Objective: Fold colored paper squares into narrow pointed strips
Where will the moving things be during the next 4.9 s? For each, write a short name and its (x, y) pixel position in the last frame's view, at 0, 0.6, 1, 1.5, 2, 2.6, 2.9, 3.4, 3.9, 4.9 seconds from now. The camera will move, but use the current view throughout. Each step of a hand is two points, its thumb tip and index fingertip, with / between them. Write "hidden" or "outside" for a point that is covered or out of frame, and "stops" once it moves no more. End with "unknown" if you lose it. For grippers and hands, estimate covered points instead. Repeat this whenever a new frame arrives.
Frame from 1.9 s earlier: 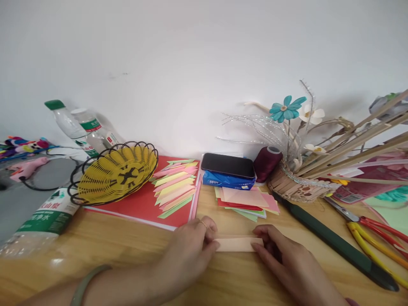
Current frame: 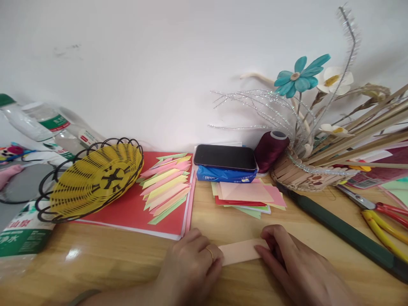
left hand: (216, 249)/(219, 260) (213, 247)/(216, 259) (232, 255)/(236, 250) (225, 274)/(237, 252) (208, 282)/(223, 260) (207, 275)/(226, 260) (197, 271)/(218, 260) (220, 273)/(228, 261) (212, 278)/(223, 255) (232, 261)/(229, 236)
right hand: (260, 244)/(264, 246) (263, 243)/(265, 241) (270, 243)/(268, 245) outside/(234, 260) (280, 304)/(256, 258) outside/(228, 275) (284, 300)/(268, 258) (256, 302)/(237, 262) (264, 293)/(244, 258) (280, 278)/(263, 245)

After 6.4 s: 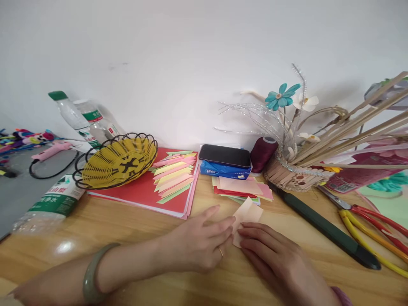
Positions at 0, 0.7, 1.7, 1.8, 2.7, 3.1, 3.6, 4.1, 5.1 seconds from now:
peach paper square: (244, 221) (241, 219) (241, 219) (241, 220) (241, 252) (245, 270) (248, 271) stops
left hand: (227, 247)/(232, 240) (225, 257)/(231, 245) (226, 253)/(234, 241) (226, 252)/(234, 242) (226, 236)/(222, 234) (231, 240)/(231, 239) (231, 239)/(233, 233) (231, 239)/(229, 236) (232, 247)/(234, 240)
right hand: (249, 247)/(237, 244) (244, 232)/(246, 243) (245, 230)/(245, 237) (245, 230)/(245, 236) unknown

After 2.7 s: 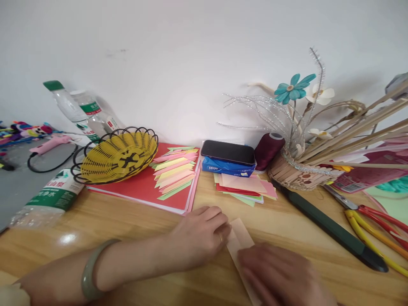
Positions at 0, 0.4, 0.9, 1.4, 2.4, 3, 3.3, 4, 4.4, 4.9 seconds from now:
peach paper square: (244, 251) (247, 269) (250, 271) (250, 270) (251, 269) (250, 269) (251, 272) (244, 229) (240, 225) (237, 222)
left hand: (228, 234)/(224, 232) (233, 238)/(233, 237) (233, 238)/(235, 231) (233, 237)/(231, 235) (234, 246)/(236, 238) (233, 250)/(240, 237) (233, 252)/(240, 238) (232, 252)/(233, 251) (226, 247)/(230, 241) (222, 243)/(223, 245)

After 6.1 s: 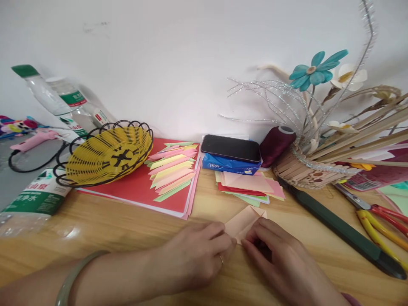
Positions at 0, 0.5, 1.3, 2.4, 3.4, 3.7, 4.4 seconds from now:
peach paper square: (242, 224) (243, 224) (244, 243) (252, 274) (255, 277) stops
left hand: (224, 251)/(227, 252) (225, 250)/(227, 252) (231, 237)/(229, 228) (235, 245)/(239, 240) (232, 251)/(243, 245) (233, 254)/(241, 247) (236, 251)/(243, 244)
right hand: (249, 238)/(251, 250) (249, 239)/(249, 246) (260, 295)/(227, 274) (259, 244)/(249, 243) (264, 268)/(245, 249) (266, 269)/(246, 247) (255, 251)/(241, 243)

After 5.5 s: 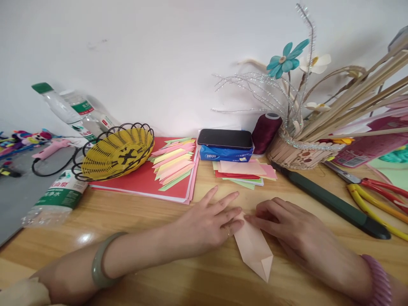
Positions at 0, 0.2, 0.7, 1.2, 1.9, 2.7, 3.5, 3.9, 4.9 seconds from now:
peach paper square: (252, 244) (249, 237) (236, 215) (237, 213) (238, 208) stops
left hand: (232, 228)/(243, 222) (227, 226)/(234, 218) (228, 224)/(224, 212) (223, 216)/(222, 219) (226, 212)/(225, 216) (225, 213)/(225, 215) (223, 208)/(224, 215) (223, 209)/(223, 214) (222, 228)/(233, 219)
right hand: (263, 228)/(243, 220) (279, 222)/(265, 223) (260, 226)/(250, 217) (263, 223)/(254, 223) (256, 216)/(257, 223) (256, 210)/(259, 222) (253, 210)/(256, 220) (253, 211)/(256, 219) (280, 237)/(249, 225)

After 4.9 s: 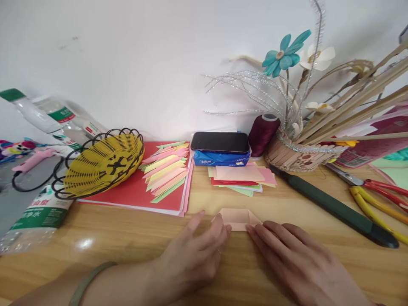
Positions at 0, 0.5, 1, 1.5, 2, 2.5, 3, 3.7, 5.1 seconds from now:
peach paper square: (237, 219) (238, 221) (243, 241) (242, 226) (240, 223) (242, 222) (241, 218) stops
left hand: (219, 244)/(230, 231) (210, 245)/(214, 239) (241, 237)/(235, 218) (236, 228)/(234, 225) (229, 230)/(229, 227) (229, 223)/(228, 229) (227, 219)/(229, 224) (228, 227)/(224, 226) (230, 220)/(227, 226)
right hand: (282, 255)/(248, 240) (281, 253)/(252, 237) (261, 295)/(238, 299) (273, 243)/(253, 231) (259, 235)/(247, 226) (263, 231)/(255, 229) (259, 220)/(258, 227) (262, 223)/(262, 230) (260, 219)/(259, 226)

